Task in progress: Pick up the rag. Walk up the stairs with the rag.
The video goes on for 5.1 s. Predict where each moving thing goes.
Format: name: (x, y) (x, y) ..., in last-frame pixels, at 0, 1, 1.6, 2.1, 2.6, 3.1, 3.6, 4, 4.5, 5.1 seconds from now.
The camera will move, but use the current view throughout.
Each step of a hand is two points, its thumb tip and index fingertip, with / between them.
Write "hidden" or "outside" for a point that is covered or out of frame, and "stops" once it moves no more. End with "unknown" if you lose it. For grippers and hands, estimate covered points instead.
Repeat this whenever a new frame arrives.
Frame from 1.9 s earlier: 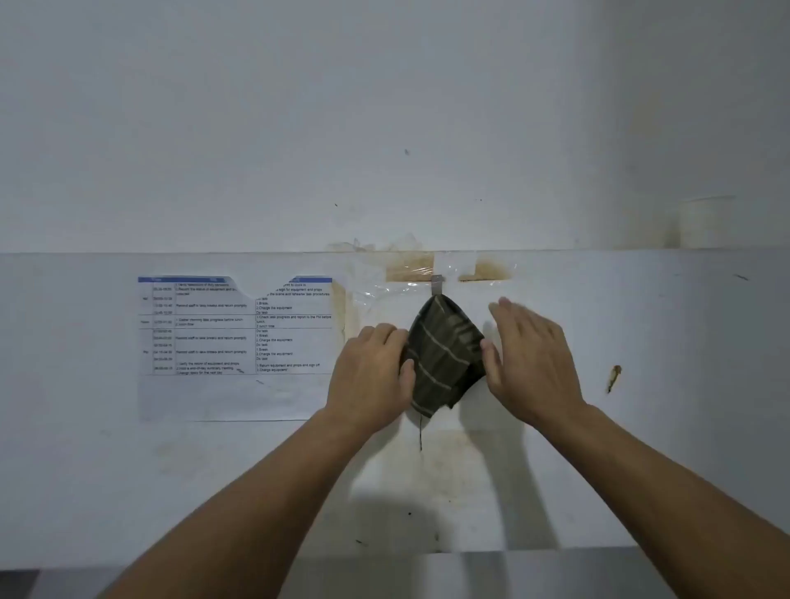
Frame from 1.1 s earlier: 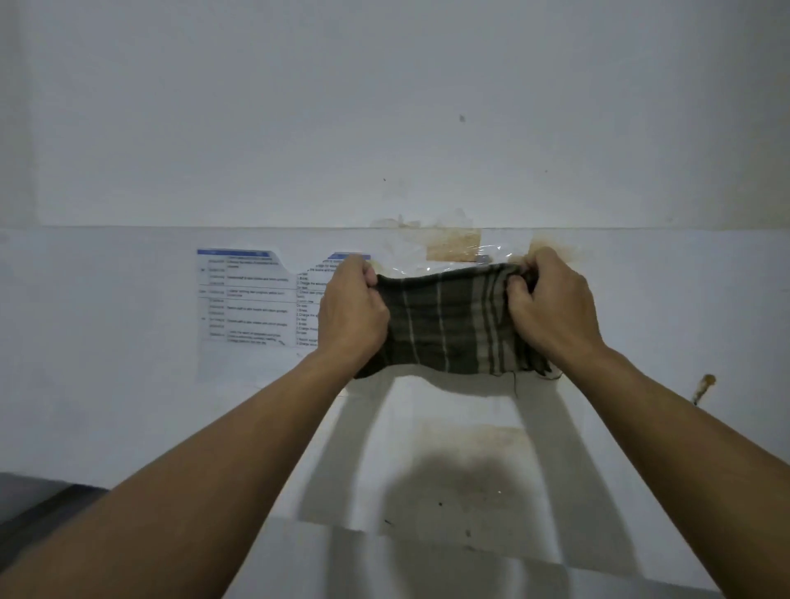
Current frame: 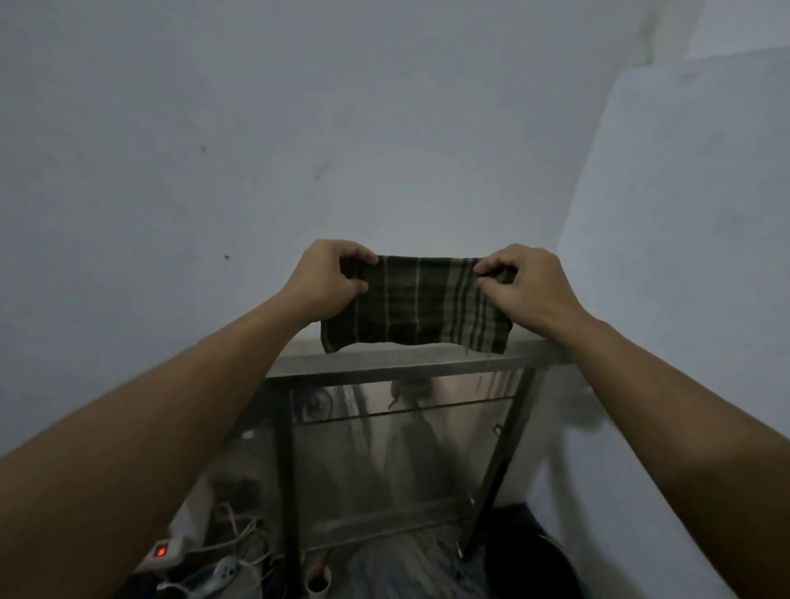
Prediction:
green plaid rag: (418, 301) outside hidden hidden hidden hidden hidden hidden hidden hidden
left hand: (366, 282)/(377, 259) outside unknown
right hand: (485, 277)/(475, 271) outside unknown

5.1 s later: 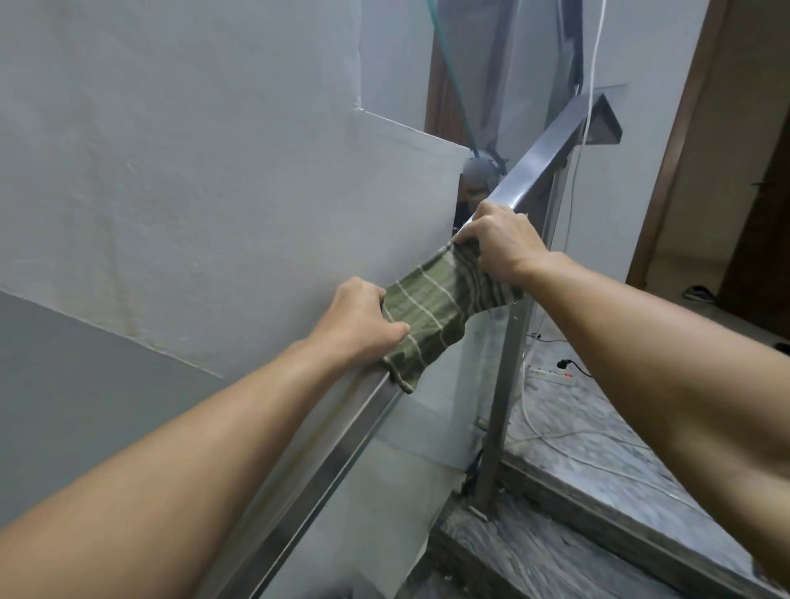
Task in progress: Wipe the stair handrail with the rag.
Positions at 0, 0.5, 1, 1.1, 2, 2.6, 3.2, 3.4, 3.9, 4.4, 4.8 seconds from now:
green plaid rag: (442, 305) (446, 294) (423, 312) (418, 319) (309, 455) (227, 561) outside outside outside hidden hidden
left hand: (408, 323)/(376, 329) (449, 319)/(430, 271) (425, 347)/(399, 294) (419, 357)/(392, 302) (299, 522)/(268, 437) outside/(171, 539) outside outside outside unknown
right hand: (484, 247)/(455, 243) (481, 243)/(469, 249) (453, 337)/(427, 249) (445, 344)/(421, 255) (334, 462)/(330, 367) (269, 556)/(229, 477) outside outside outside unknown

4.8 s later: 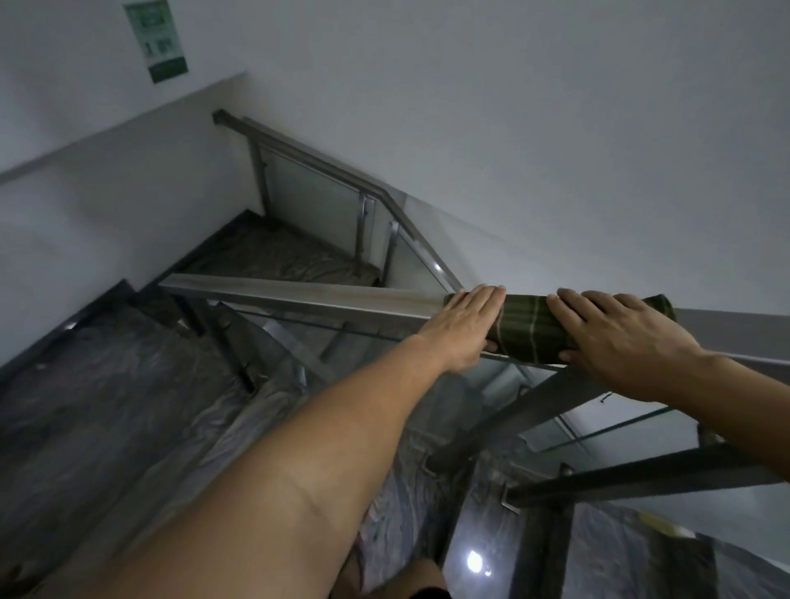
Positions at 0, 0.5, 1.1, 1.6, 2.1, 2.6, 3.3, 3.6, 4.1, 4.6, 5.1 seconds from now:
green plaid rag: (541, 329) (406, 314) (304, 300) (255, 296) (219, 291) (205, 288) (199, 286) (191, 283) (174, 279) (167, 284) (165, 284)
left hand: (493, 342)/(503, 281) (372, 326)/(384, 279) (277, 311)/(290, 274) (241, 306)/(247, 273) (205, 301)/(212, 270) (193, 296)/(200, 270) (190, 295)/(204, 273) (179, 294)/(197, 274) (157, 289)/(178, 270) (156, 288)/(175, 279) (173, 292)/(171, 276)
right hand: (558, 353)/(550, 292) (407, 331)/(407, 287) (301, 316)/(305, 282) (249, 308)/(253, 279) (221, 306)/(229, 280) (203, 300)/(215, 280) (196, 282)/(218, 273) (187, 284)/(208, 269) (174, 284)/(189, 270) (167, 289)/(179, 277) (158, 284)/(162, 279)

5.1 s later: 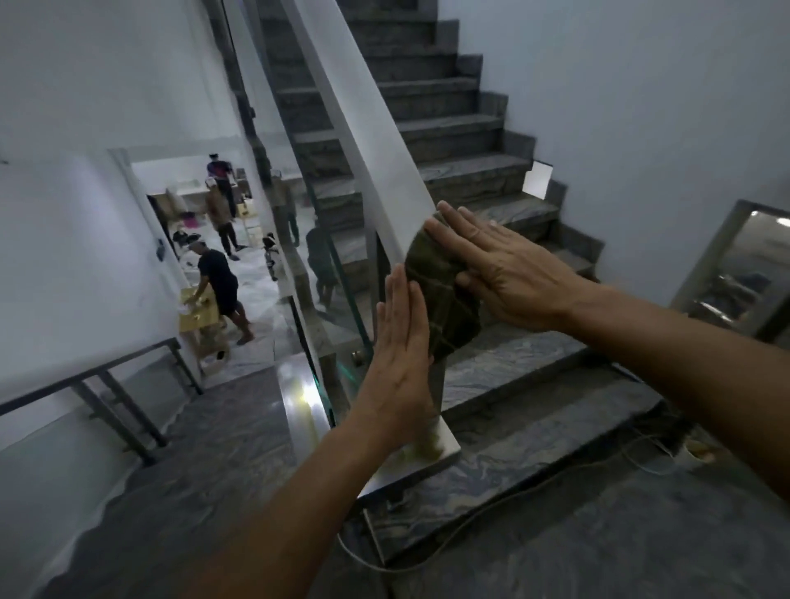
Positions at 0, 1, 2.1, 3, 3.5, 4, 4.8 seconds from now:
green plaid rag: (438, 303) (401, 441) (369, 458) (361, 462) (337, 454) (326, 451) (307, 416)
left hand: (431, 359)/(412, 279) (354, 500)/(375, 440) (373, 502)/(339, 448) (331, 466)/(326, 437) (327, 436)/(316, 401) (324, 433)/(324, 391) (309, 401)/(310, 362)
right hand: (456, 274)/(433, 216) (442, 455)/(423, 397) (442, 489)/(432, 423) (430, 511)/(415, 448) (343, 499)/(368, 472) (324, 519)/(333, 452) (298, 476)/(301, 430)

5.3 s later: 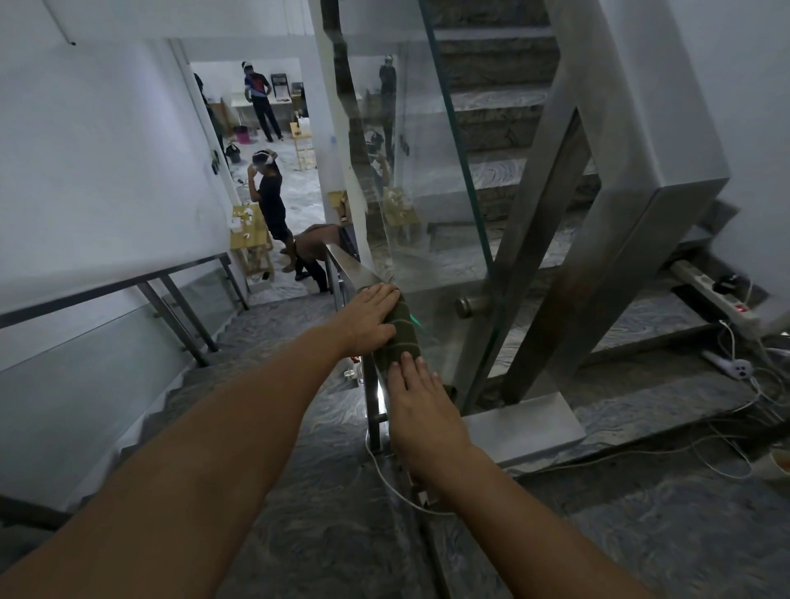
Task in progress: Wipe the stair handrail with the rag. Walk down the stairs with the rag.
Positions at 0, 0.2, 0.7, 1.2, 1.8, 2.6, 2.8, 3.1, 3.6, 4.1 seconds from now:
green plaid rag: (400, 342) (399, 348) (410, 401) (427, 498) (538, 558) outside outside outside outside outside
left hand: (394, 325)/(396, 285) (390, 331)/(389, 289) (389, 383)/(397, 365) (400, 480)/(412, 451) (502, 532)/(498, 519) outside outside outside outside outside
right hand: (398, 395)/(396, 350) (399, 402)/(395, 357) (409, 471)/(396, 412) outside/(432, 556) (601, 572)/(576, 559) outside outside outside outside outside

